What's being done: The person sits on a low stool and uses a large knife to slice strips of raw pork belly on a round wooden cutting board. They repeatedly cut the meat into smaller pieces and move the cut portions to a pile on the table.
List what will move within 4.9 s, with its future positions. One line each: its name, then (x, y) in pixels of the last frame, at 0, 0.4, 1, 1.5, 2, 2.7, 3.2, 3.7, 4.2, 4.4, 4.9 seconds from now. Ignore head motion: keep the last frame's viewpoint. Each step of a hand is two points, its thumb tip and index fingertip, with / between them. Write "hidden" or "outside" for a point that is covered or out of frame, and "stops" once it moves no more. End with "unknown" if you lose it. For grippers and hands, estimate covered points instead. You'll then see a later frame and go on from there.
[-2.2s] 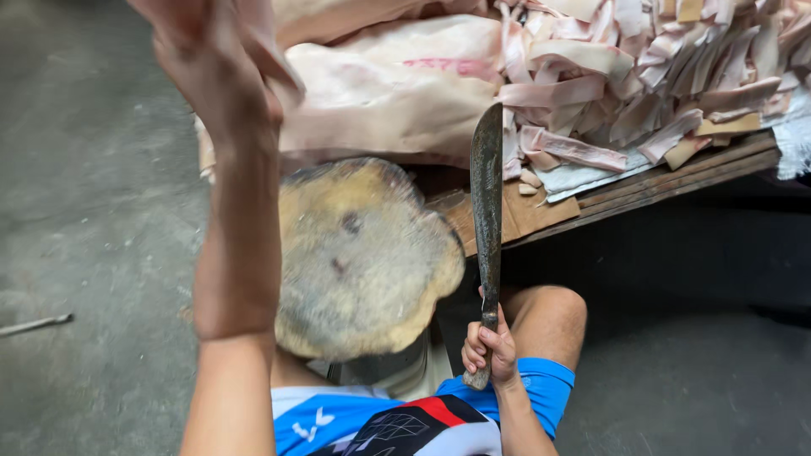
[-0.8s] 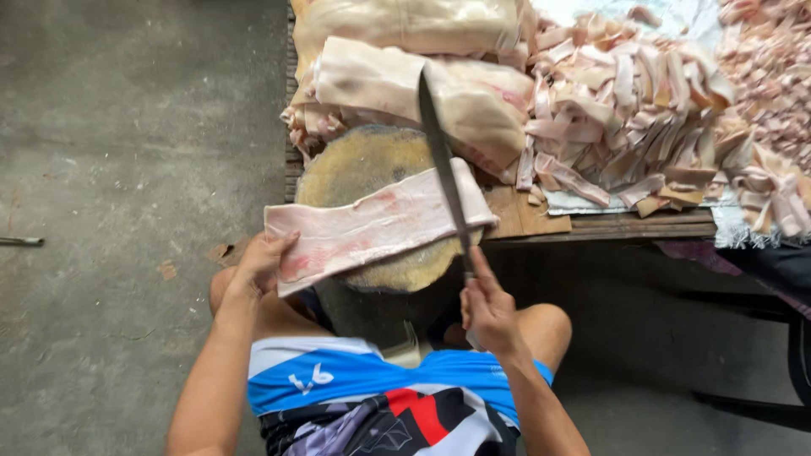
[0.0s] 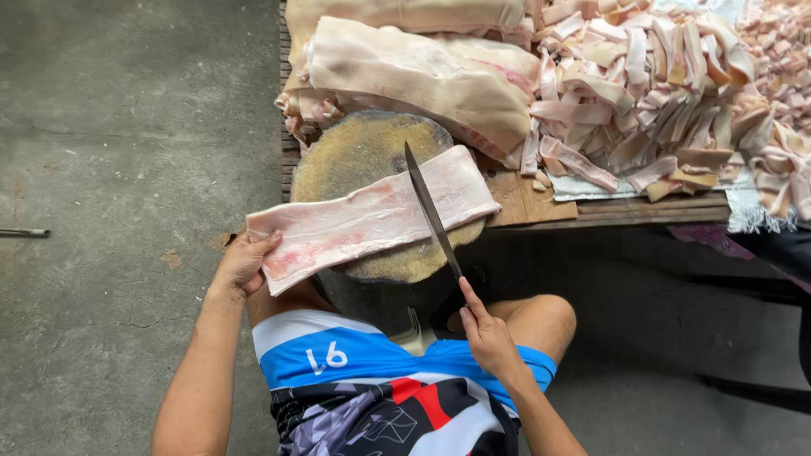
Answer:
large knife: (433, 218) (420, 194) (469, 150) (412, 194) (441, 153) (547, 149) (433, 181) (408, 200) (459, 156) (493, 150) (430, 145)
long pink pork slab: (374, 219) (374, 220) (361, 217) (360, 222) (345, 227) (347, 229) (341, 234) (358, 235) (356, 238) (346, 231) (349, 224)
left hand: (278, 232)/(281, 227) (278, 234)/(280, 228) (280, 238)/(283, 230) (282, 239)/(287, 231) (278, 240)/(280, 233) (292, 241)/(296, 238) (297, 241)/(296, 240) (314, 235)/(315, 225) (319, 231)/(318, 221) (309, 228)/(309, 219) (316, 222)/(315, 210)
right hand: (462, 307)/(465, 273) (445, 288)/(449, 257) (471, 306)/(478, 274) (442, 293)/(447, 264) (454, 296)/(468, 266) (486, 317)/(484, 296) (451, 270)/(458, 240) (435, 297)/(439, 271) (472, 279)/(484, 244) (470, 301)/(495, 276) (455, 301)/(467, 261)

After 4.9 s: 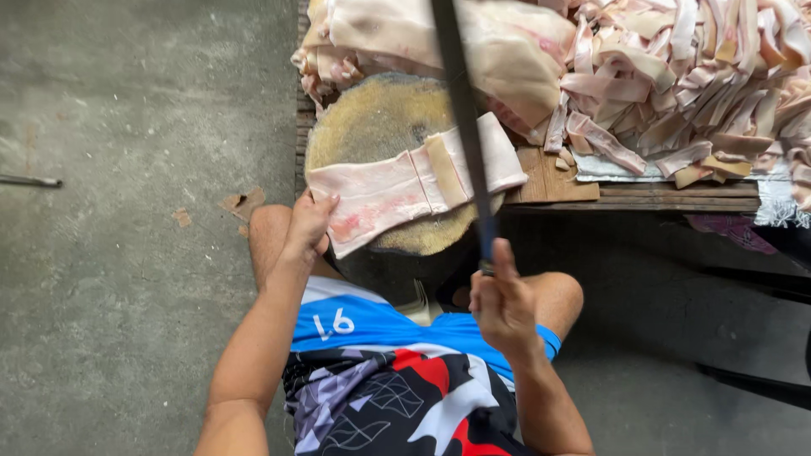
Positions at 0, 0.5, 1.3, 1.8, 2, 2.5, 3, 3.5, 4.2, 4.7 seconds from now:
large knife: (468, 127) (413, 179) (414, 167) (390, 175) (404, 169) (477, 125) (373, 165) (414, 212) (549, 212) (541, 215)
long pink pork slab: (370, 203) (361, 204) (381, 196) (376, 197) (376, 194) (385, 189) (373, 188) (369, 194) hidden hidden
bunch of pork strips: hidden (446, 167) (446, 167) (446, 167) (446, 167) (446, 167) (446, 167) (446, 167) (459, 199) (481, 204)
left hand: (337, 198)/(336, 185) (339, 197)/(339, 185) (351, 192)/(352, 181) (355, 189)/(356, 178) (355, 188)/(356, 178) (334, 184)/(333, 175) (380, 196)/(375, 205) (363, 204)/(373, 210) (429, 227)/(457, 185) (421, 228)/(473, 196)
right hand: (478, 292)/(495, 252) (445, 278)/(449, 250) (445, 267)/(449, 235) (426, 278)/(428, 252) (435, 269)/(440, 239) (453, 297)/(470, 275) (405, 264)/(409, 230) (440, 312)/(453, 285) (518, 297)/(508, 304) (510, 292)/(499, 298)

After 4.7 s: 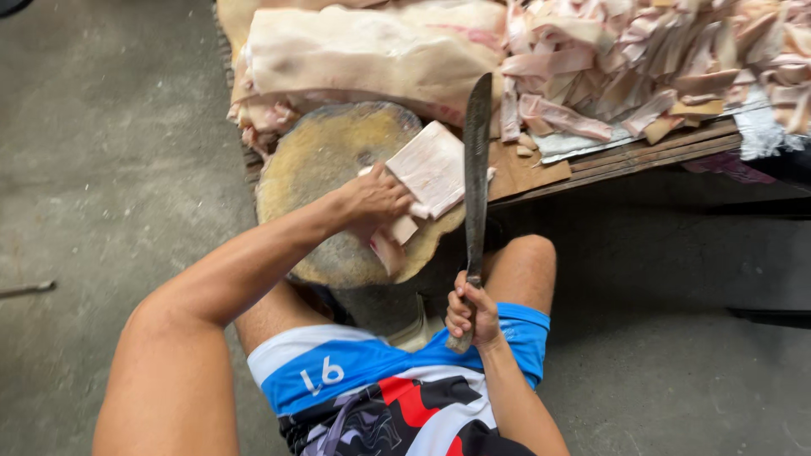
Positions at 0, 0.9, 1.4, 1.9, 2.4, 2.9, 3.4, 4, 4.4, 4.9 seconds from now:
large knife: (476, 196) (482, 196) (533, 162) (591, 157) (539, 186) (439, 208) (410, 200) (382, 179) (372, 199) (374, 177)
bunch of pork strips: (390, 222) (373, 213) (442, 90) hidden hidden hidden hidden hidden hidden hidden
rectangular pork piece: (433, 166) (433, 166) (433, 166) (449, 179) (434, 189) (350, 200) (347, 206) (349, 232) (346, 228) (356, 224)
left hand: (365, 250)/(405, 201) (355, 217)/(356, 197) (436, 123)/(429, 105) (460, 153)/(433, 135) (416, 172)/(409, 167) (300, 185)/(296, 179) (313, 194)/(314, 188) (316, 244)/(315, 226) (311, 245)/(310, 227) (329, 231)/(327, 216)
right hand: (471, 284)/(464, 292) (473, 279)/(465, 288) (510, 257)/(496, 261) (559, 235)/(542, 239) (518, 264)/(508, 269) (468, 271)/(457, 280) (448, 277)/(450, 246) (441, 291)/(437, 254) (428, 288)/(423, 262) (429, 278)/(422, 250)

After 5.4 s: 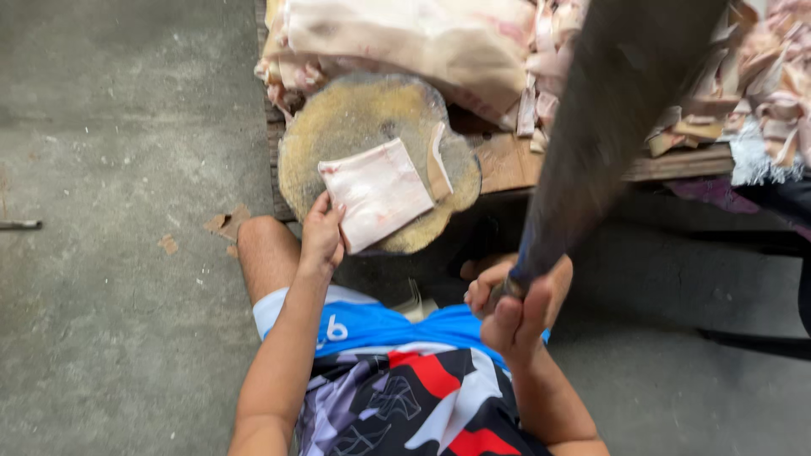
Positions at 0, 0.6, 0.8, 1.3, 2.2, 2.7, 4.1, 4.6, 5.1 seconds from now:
large knife: (589, 139) (425, 181) (424, 171) (396, 177) (395, 174) (440, 139) (507, 178) (542, 195) (535, 185)
small bunch of pork strips: (438, 161) (438, 161) (438, 161) (438, 161) (438, 161) (438, 161) (468, 155) (502, 140) outside
left hand: (345, 205)/(344, 188) (347, 160)/(341, 154) (344, 198)/(333, 192) (348, 220)/(349, 220) (348, 213)/(347, 209) (350, 204)/(351, 201) (406, 176)/(416, 156) (402, 196)/(476, 188) (463, 145)/(474, 121)
right hand: (499, 297)/(511, 275) (446, 263)/(450, 234) (448, 259)/(451, 229) (421, 284)/(424, 253) (430, 271)/(433, 243) (450, 287)/(463, 258) (493, 272)/(510, 243) (520, 265)/(535, 244) (519, 249)/(533, 230)

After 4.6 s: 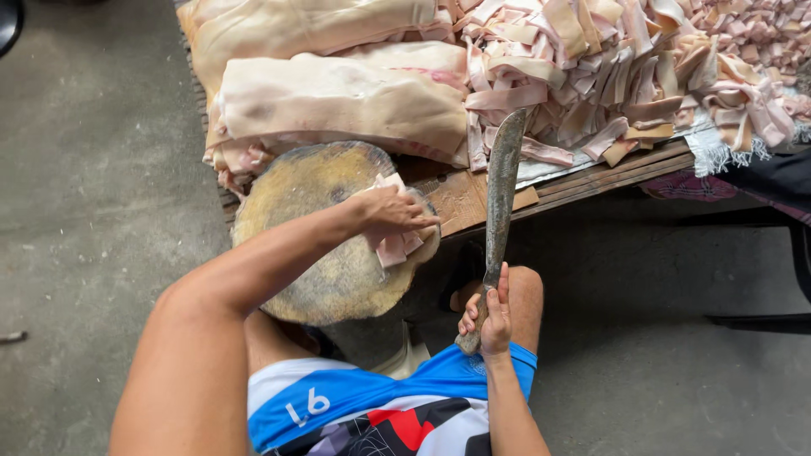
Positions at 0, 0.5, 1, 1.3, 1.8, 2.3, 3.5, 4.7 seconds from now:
large knife: (499, 215) (491, 205) (535, 194) (527, 193) (526, 196) (538, 196) (396, 233) (370, 232)
small bunch of pork strips: (398, 225) (479, 72) hidden hidden hidden hidden hidden hidden
long pale pork slab: (342, 104) (342, 104) (342, 104) (352, 104) (307, 15) (343, 215) (360, 261) (354, 256)
left hand: (366, 249)/(435, 222) (407, 191)/(411, 166) (487, 124)/(459, 67) (451, 118)/(436, 86) outside (248, 266)/(255, 241) (260, 288)/(267, 286) (258, 284)/(266, 287)
right hand: (494, 290)/(506, 264) (491, 273)/(501, 249) (519, 259)/(529, 240) (514, 262)/(524, 242) (520, 261)/(528, 238) (524, 286)/(538, 258) (436, 311)/(434, 280) (417, 302)/(411, 274)

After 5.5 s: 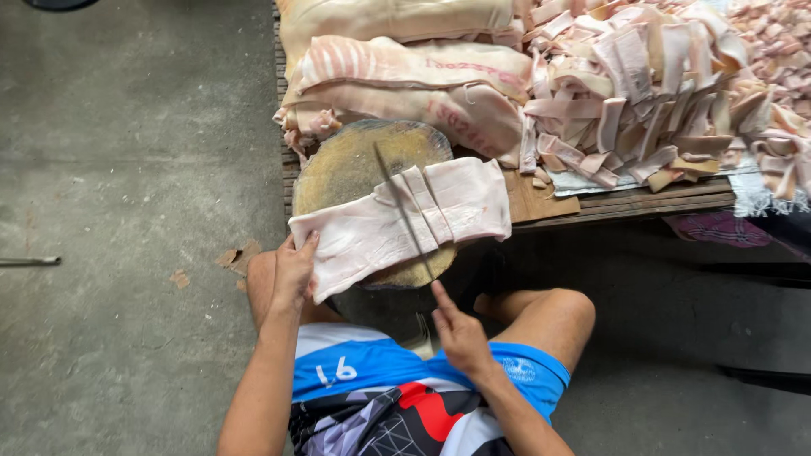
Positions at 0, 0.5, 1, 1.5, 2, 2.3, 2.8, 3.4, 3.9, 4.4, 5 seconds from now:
large knife: (407, 222) (407, 192) (415, 240) (382, 213) (401, 200) (403, 201) (429, 199) (462, 174) (409, 205) (382, 201) (389, 216)
long pale pork slab: (393, 225) (392, 231) (390, 249) (333, 229) (335, 215) (337, 214) (361, 237) (361, 231) (352, 239) stops
left hand: (317, 236)/(319, 232) (315, 237)/(316, 231) (315, 242)/(315, 238) (292, 222)/(324, 203) (322, 183)/(340, 185) (320, 186)/(338, 185) (326, 224)/(333, 214) (317, 231)/(318, 223) (320, 227)/(321, 218) (332, 223)/(331, 213) (325, 230)/(326, 225)
right hand: (435, 315)/(437, 282) (450, 315)/(453, 278) (443, 316)/(444, 286) (437, 305)/(435, 273) (442, 309)/(443, 278) (437, 313)/(439, 283) (451, 304)/(458, 272) (472, 323)/(481, 288) (442, 291)/(444, 261) (423, 291)/(423, 257) (431, 308)/(432, 277)

